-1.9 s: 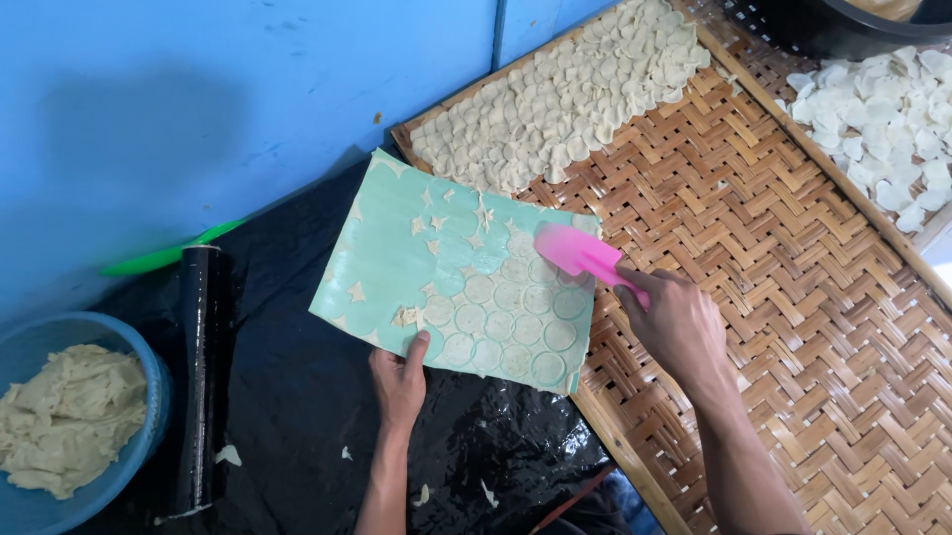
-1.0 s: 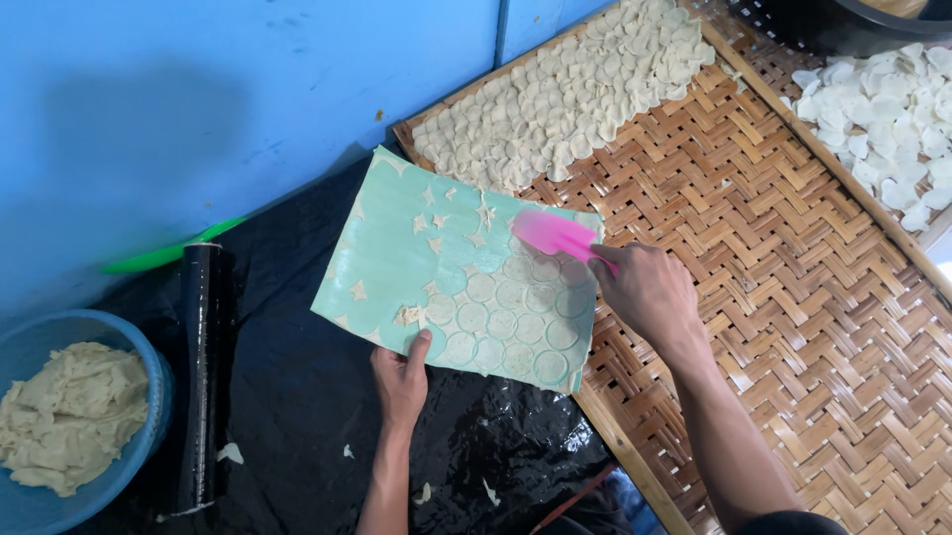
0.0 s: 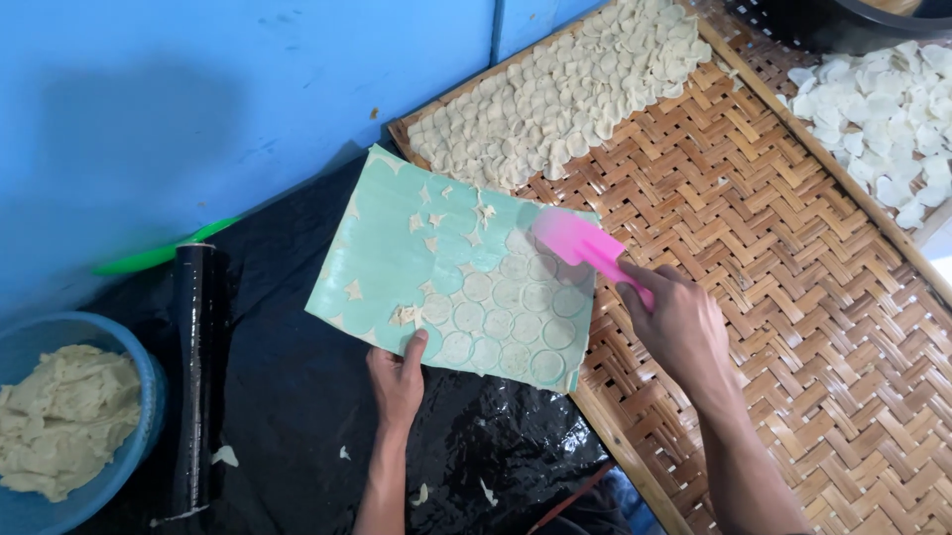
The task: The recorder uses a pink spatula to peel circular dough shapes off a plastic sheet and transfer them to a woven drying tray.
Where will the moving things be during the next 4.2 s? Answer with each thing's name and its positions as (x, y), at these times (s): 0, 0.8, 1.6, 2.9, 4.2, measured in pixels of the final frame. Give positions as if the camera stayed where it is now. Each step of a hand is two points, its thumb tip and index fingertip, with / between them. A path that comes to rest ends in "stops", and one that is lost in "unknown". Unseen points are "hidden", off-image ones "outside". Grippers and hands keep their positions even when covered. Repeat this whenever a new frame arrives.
pink spatula: (586, 247) (572, 256) (571, 248) (592, 172) (614, 251)
round dough piece: (519, 242) (519, 242) (520, 239) (554, 160) hidden
right hand: (622, 287)/(622, 264) (606, 290)/(603, 270) (606, 278)/(604, 258) (626, 223)/(622, 196) (642, 287)/(647, 272)

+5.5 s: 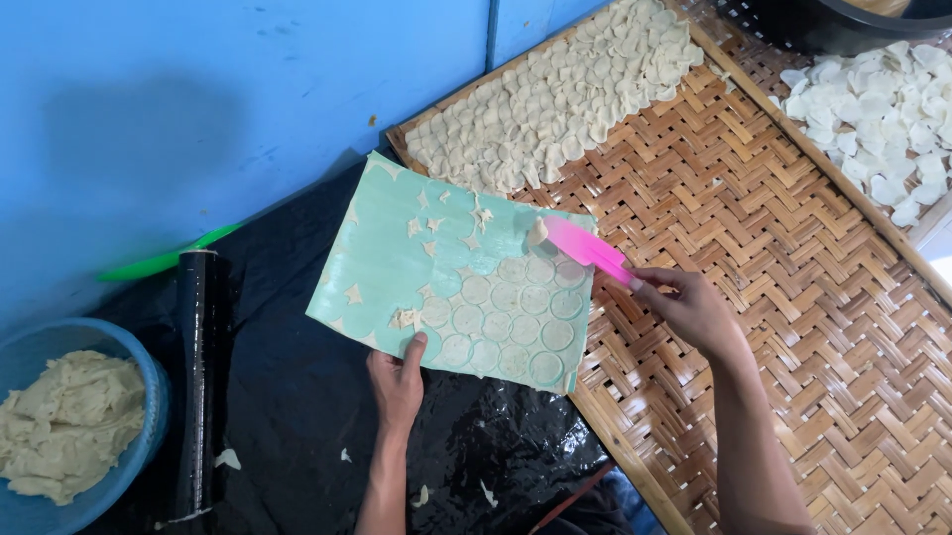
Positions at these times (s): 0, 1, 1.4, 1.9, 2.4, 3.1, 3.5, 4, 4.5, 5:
pink spatula: (589, 250) (618, 184) (621, 209) (641, 247) (632, 239) (632, 242) (615, 240) (636, 188) (630, 171) (636, 181)
round dough piece: (538, 232) (565, 168) (565, 168) (565, 168) (565, 168) (565, 168) (565, 168) (565, 168) hidden hidden
thin dough scrap: (583, 223) (583, 223) (583, 223) (583, 223) (583, 223) (583, 223) (571, 224) (603, 166) (594, 165) (552, 160)
right hand: (636, 289)/(631, 275) (642, 222)/(647, 204) (653, 258)/(653, 237) (669, 287)/(676, 269) (659, 279)/(663, 263) (663, 279)/(664, 261) (656, 277)/(652, 259) (667, 235)/(669, 224) (659, 208)/(665, 195) (667, 229)/(665, 203)

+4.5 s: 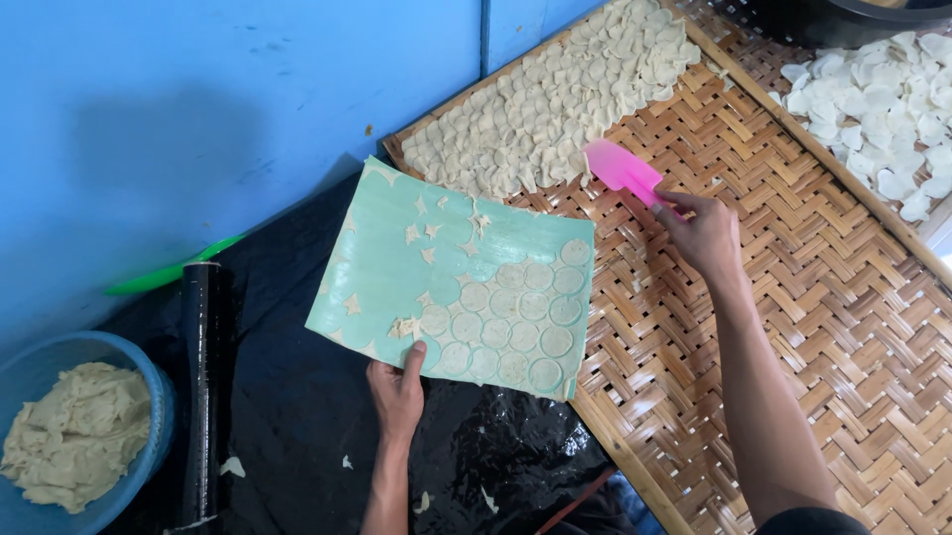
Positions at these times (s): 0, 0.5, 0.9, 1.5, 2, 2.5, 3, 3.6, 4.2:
pink spatula: (626, 171) (630, 181) (647, 259) (633, 283) (611, 265) (601, 247) (610, 254) (611, 221) (615, 176)
mint green plastic sheet: (455, 281) (462, 288) (494, 307) (472, 300) (469, 310) (479, 311) (488, 310) stops
thin dough scrap: (586, 166) (540, 164) (540, 164) (540, 164) (540, 164) (540, 164) (540, 164) hidden hidden
round dough piece: (576, 253) (576, 253) (576, 253) (576, 253) (576, 253) (576, 253) (561, 222) (569, 174) (571, 159)
left hand: (419, 345)/(422, 336) (422, 345)/(433, 340) (416, 367)/(437, 343) (414, 362)/(440, 355) (445, 396)/(471, 389) (466, 397)/(486, 396) (472, 396)/(488, 400) (469, 400)/(465, 390) (476, 401)/(477, 398)
right hand: (656, 207)/(662, 193) (663, 229)/(660, 202) (694, 309)/(688, 277) (677, 340)/(676, 308) (638, 322)/(643, 291) (620, 299)/(626, 270) (629, 302)/(632, 279) (641, 275)/(636, 258) (639, 212)/(641, 196)

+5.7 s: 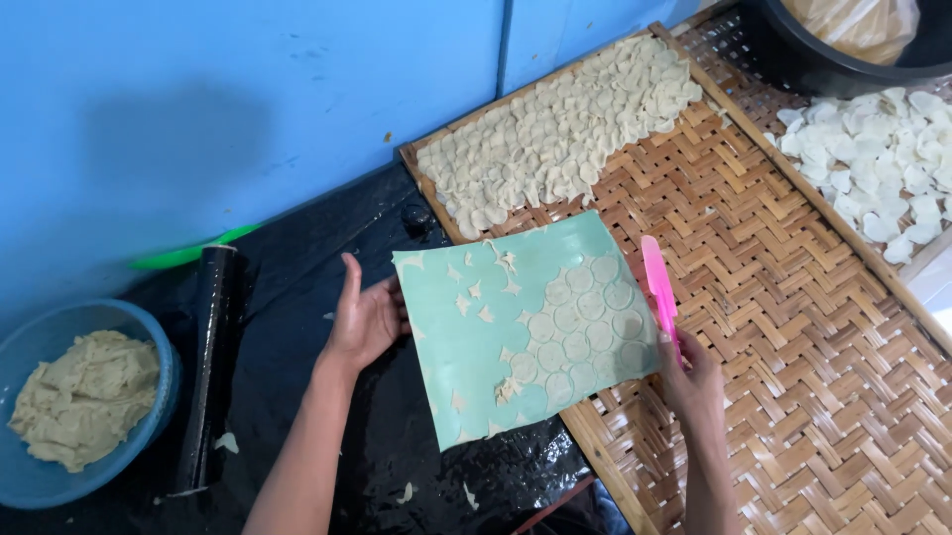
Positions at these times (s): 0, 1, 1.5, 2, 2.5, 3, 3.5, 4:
pink spatula: (659, 285) (644, 222) (544, 318) (416, 341) (394, 330) (394, 328) (399, 330) (431, 310)
mint green plastic sheet: (527, 324) (514, 385) (454, 383) (425, 400) (426, 401) (426, 398) (428, 396) (417, 395)
round dough piece: (632, 355) (632, 355) (632, 355) (632, 355) (632, 355) (632, 355) (347, 313) (383, 284)
left hand: (344, 259)/(426, 276) (434, 350)/(459, 348) (389, 417)/(401, 388) (354, 441)/(349, 391) stops
right hand: (665, 337)/(669, 333) (663, 283)/(670, 271) (579, 379)/(584, 346) (469, 398)/(458, 362) (442, 386)/(430, 349) (443, 380)/(432, 346) (451, 381)/(440, 353) (479, 363)/(469, 337)

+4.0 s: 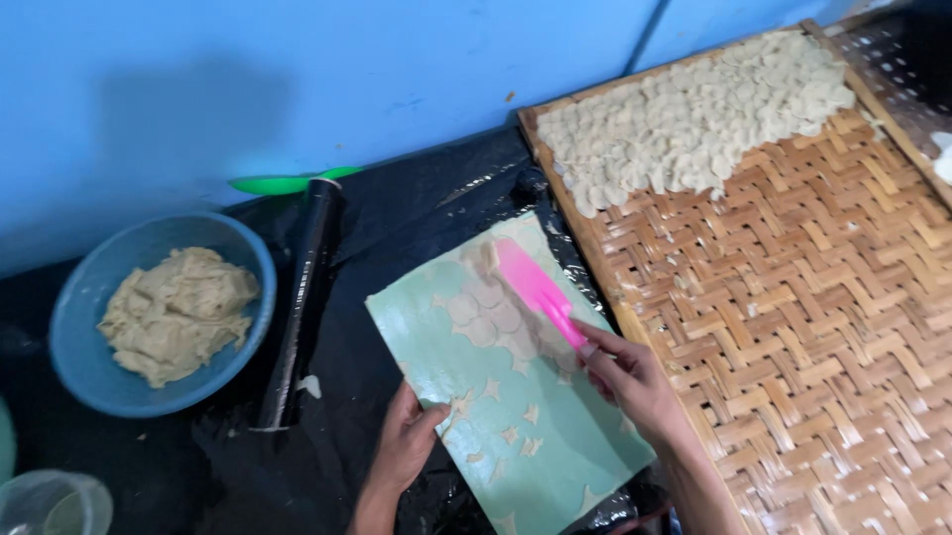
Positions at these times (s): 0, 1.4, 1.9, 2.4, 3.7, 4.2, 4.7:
pink spatula: (538, 290) (662, 226) (542, 284) (534, 284) (599, 259) (648, 234) (665, 241)
round dough piece: (489, 257) (619, 192) hidden hidden hidden hidden hidden
round dough piece: hidden (476, 262) (476, 262) (476, 262) (553, 224) (607, 209) (598, 212)
right hand: (587, 352)/(573, 324) (685, 295)/(688, 260) (581, 348)/(576, 313) (576, 344)/(570, 311) (641, 329)/(633, 298) (676, 290)/(676, 267) (687, 292)/(691, 267)

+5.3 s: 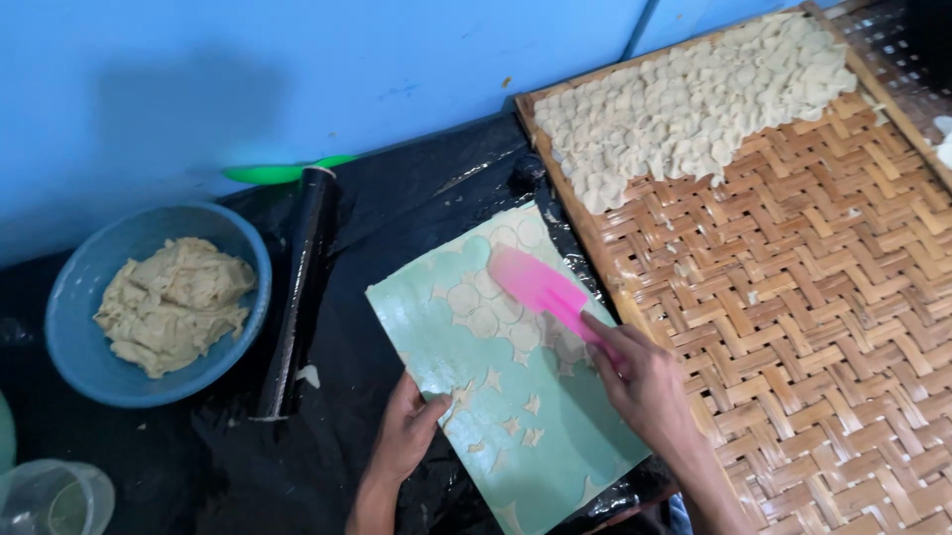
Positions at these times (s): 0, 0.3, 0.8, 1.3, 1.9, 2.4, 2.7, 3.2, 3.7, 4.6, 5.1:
pink spatula: (543, 290) (530, 307) (522, 311) (517, 315) (503, 320) (413, 281) (402, 280) (476, 237) (537, 318) (509, 323) (658, 237)
round dough piece: (463, 299) (463, 299) (463, 299) (456, 305) (449, 296) (454, 296) (458, 297) (462, 298) (462, 298) (459, 298) (621, 197)
right hand: (594, 350)/(587, 314) (579, 365)/(571, 327) (574, 367)/(561, 332) (575, 366)/(560, 340) (558, 377)/(550, 342) (469, 333)/(472, 315) (458, 327)/(461, 310) (496, 301)/(510, 280) (576, 368)/(576, 346) (556, 375)/(546, 364) (677, 293)/(688, 279)

